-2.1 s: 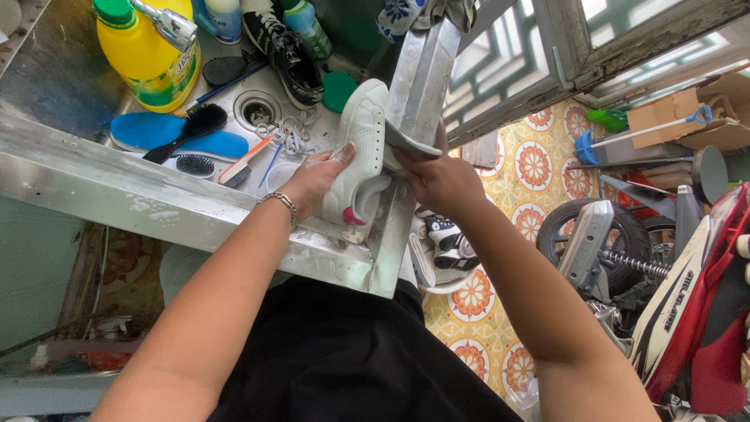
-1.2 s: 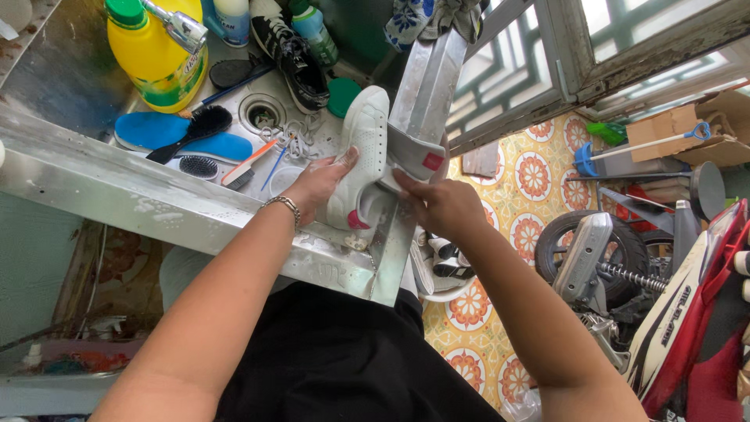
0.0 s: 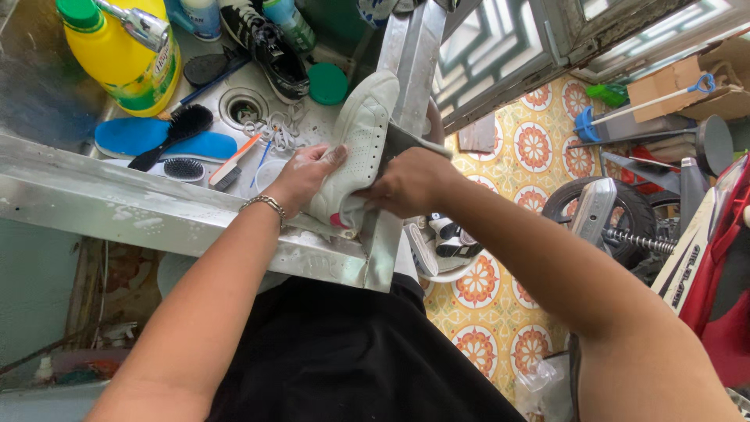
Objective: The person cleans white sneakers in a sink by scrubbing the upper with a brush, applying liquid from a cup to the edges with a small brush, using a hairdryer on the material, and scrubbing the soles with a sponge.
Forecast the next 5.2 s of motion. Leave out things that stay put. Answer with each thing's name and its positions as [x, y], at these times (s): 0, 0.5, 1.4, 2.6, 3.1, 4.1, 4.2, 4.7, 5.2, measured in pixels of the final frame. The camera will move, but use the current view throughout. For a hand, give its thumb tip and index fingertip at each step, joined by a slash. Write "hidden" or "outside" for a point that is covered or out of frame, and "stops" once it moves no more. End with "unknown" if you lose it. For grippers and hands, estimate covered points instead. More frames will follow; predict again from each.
white sneaker with pink tabs: [361, 150] [358, 151] [363, 147] [365, 149] [366, 152] [352, 148] [352, 143] [357, 155] [306, 119]
white-handled scrub brush: [357, 202] [371, 188] [367, 223] [364, 231] [363, 238] [380, 162] [362, 206] [358, 230] [384, 166]
left hand: [345, 149]/[354, 161] [345, 148]/[351, 163] [354, 160]/[347, 146] [356, 157]/[349, 146] [354, 165]/[353, 142] [342, 157]/[339, 157] [337, 147]/[344, 150] [347, 157]/[346, 155] [294, 132]/[307, 133]
right hand: [375, 202]/[360, 199] [388, 181]/[380, 175] [361, 219]/[364, 235] [366, 228]/[360, 220] [365, 241]/[351, 251] [382, 158]/[385, 191] [373, 193]/[371, 209] [368, 244]/[364, 237] [389, 165]/[393, 204]

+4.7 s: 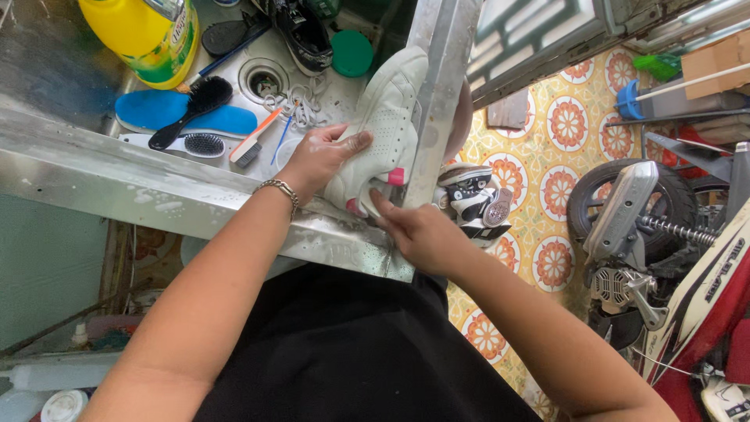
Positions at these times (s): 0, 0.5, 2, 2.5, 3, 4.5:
white sneaker with pink tabs: [380, 134] [327, 93] [265, 80] [245, 75] [216, 81] [183, 62]
white-handled scrub brush: [375, 211] [400, 146] hidden hidden hidden [224, 93]
left hand: [369, 136]/[367, 133] [313, 107]/[326, 108] [237, 71]/[273, 81] [219, 71]/[266, 102] [182, 81]/[232, 66] [154, 77]/[203, 58]
right hand: [386, 229]/[382, 221] [415, 148]/[418, 192] [266, 63]/[265, 60] [229, 22]/[216, 17] [171, 104]/outside outside

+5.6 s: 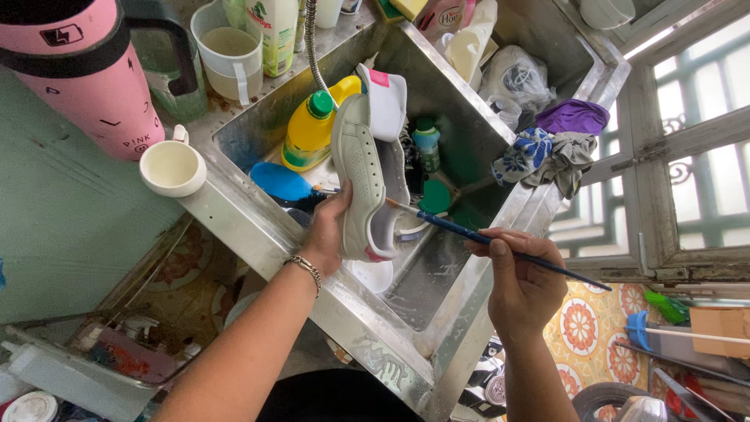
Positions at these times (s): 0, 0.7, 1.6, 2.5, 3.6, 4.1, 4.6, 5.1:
white sneaker with pink tabs: [369, 170] hidden [354, 153] [353, 161] [370, 168] [393, 190] [334, 189] [332, 200]
long blue paintbrush: [492, 241] [354, 174] [341, 145] [498, 267] [437, 198] [261, 160] [474, 189] [488, 227]
right hand: [498, 245]/[506, 240] [334, 183]/[353, 175] [350, 146]/[360, 148] [521, 270]/[529, 273] [454, 206]/[469, 212] [227, 162]/[241, 158] [510, 201]/[523, 204] [493, 231]/[509, 236]

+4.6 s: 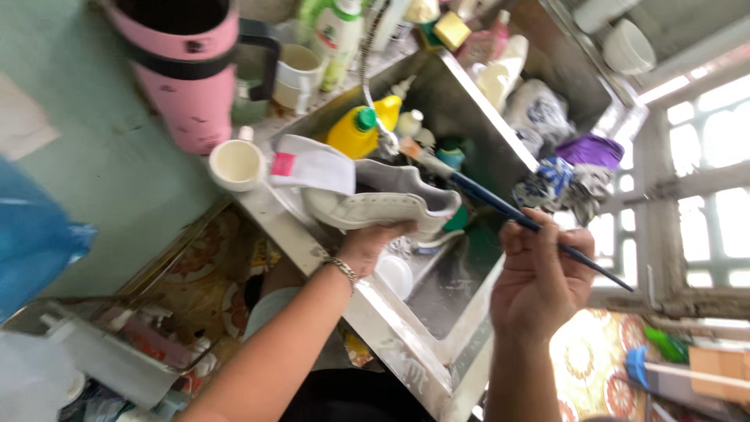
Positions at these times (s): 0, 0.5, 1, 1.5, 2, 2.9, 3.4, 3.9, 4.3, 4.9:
white sneaker with pink tabs: [373, 199] [369, 209] [365, 217] [293, 277] [276, 283] [278, 273] [279, 272] [273, 274] stops
long blue paintbrush: [513, 215] [524, 252] [527, 261] [444, 182] [316, 147] [435, 223] [349, 157] [374, 157] [453, 211] [412, 176]
left hand: [413, 228]/[414, 209] [413, 232]/[414, 221] [414, 240]/[409, 221] [337, 245]/[311, 221] [327, 248]/[287, 231] [319, 235]/[296, 213] [319, 236]/[285, 217] [316, 237]/[282, 218] [327, 241]/[303, 217] [323, 240]/[295, 219]
right hand: [554, 229]/[566, 233] [529, 256]/[544, 261] [528, 261]/[546, 268] [464, 182]/[481, 184] [311, 146]/[323, 142] [443, 227]/[458, 231] [352, 158]/[365, 156] [391, 153]/[406, 154] [472, 208]/[484, 212] [430, 172]/[444, 179]

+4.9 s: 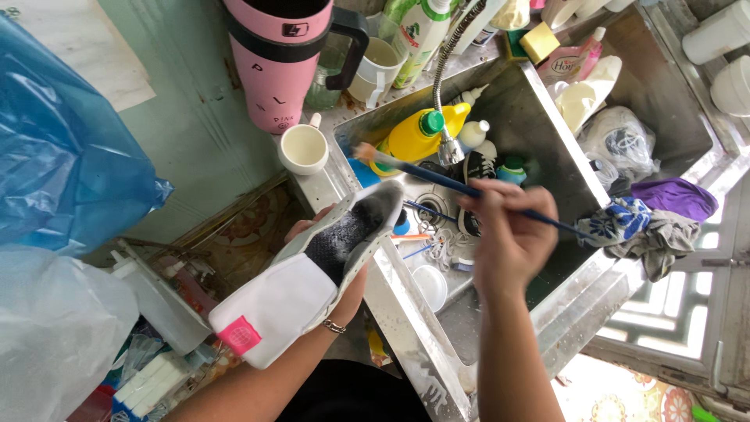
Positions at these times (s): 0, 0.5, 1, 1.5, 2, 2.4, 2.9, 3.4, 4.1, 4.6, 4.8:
white sneaker with pink tabs: [316, 265] [319, 263] [320, 265] [323, 266] [320, 268] [332, 281] [323, 266] [346, 268] [340, 268] [352, 265] [434, 223]
long blue paintbrush: [475, 193] [397, 155] [516, 236] [524, 251] [485, 263] [413, 167] [433, 167] [505, 249] [455, 240] [487, 250] [542, 275]
left hand: [369, 238]/[347, 212] [365, 236]/[339, 211] [369, 243]/[341, 214] [371, 240]/[332, 218] [369, 244]/[325, 221] [341, 277]/[322, 234] [340, 263]/[309, 222] [369, 253]/[333, 234] [353, 245]/[323, 219] [385, 241]/[356, 207] [417, 213]/[417, 167]
right hand: [495, 192]/[508, 203] [404, 151]/[414, 153] [534, 237]/[549, 242] [549, 253]/[560, 259] [514, 265]/[521, 270] [411, 166]/[427, 164] [452, 167]/[464, 169] [527, 244]/[540, 248] [433, 233]/[446, 242] [470, 244]/[483, 249] [506, 254]/[519, 261]

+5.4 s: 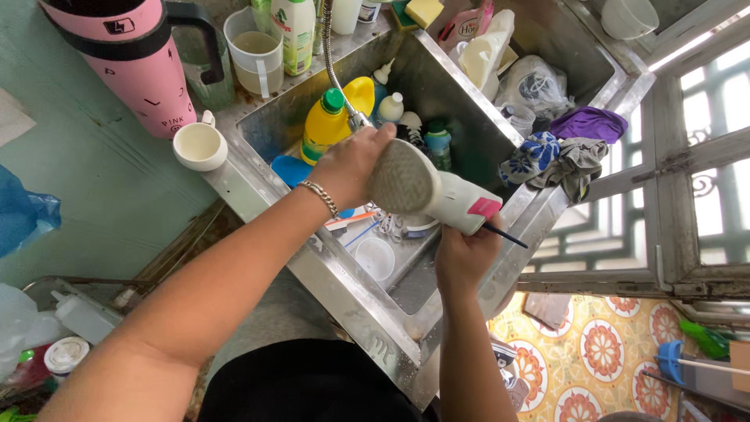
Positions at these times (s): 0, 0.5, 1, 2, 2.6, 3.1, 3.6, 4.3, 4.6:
white sneaker with pink tabs: [424, 188] [379, 180] [388, 159] [363, 162] [369, 169] [371, 168] [369, 164] [396, 142] [398, 141]
long blue paintbrush: [495, 230] [449, 154] [267, 131] [457, 208] [440, 211] [444, 210] [468, 170] [287, 122] [282, 122]
left hand: [375, 184]/[393, 130] [366, 182]/[385, 186] [341, 168]/[369, 165] [341, 163]/[369, 162] [349, 164]/[379, 169] [350, 162]/[379, 167] [349, 163]/[374, 162] [359, 164]/[381, 165] [358, 163]/[381, 166]
right hand: [448, 206]/[462, 194] [439, 145]/[455, 150] [259, 132]/[268, 128] [488, 209]/[498, 217] [465, 218]/[475, 226] [471, 217]/[480, 226] [476, 177]/[494, 189] [283, 118]/[297, 117] [287, 114]/[301, 114]

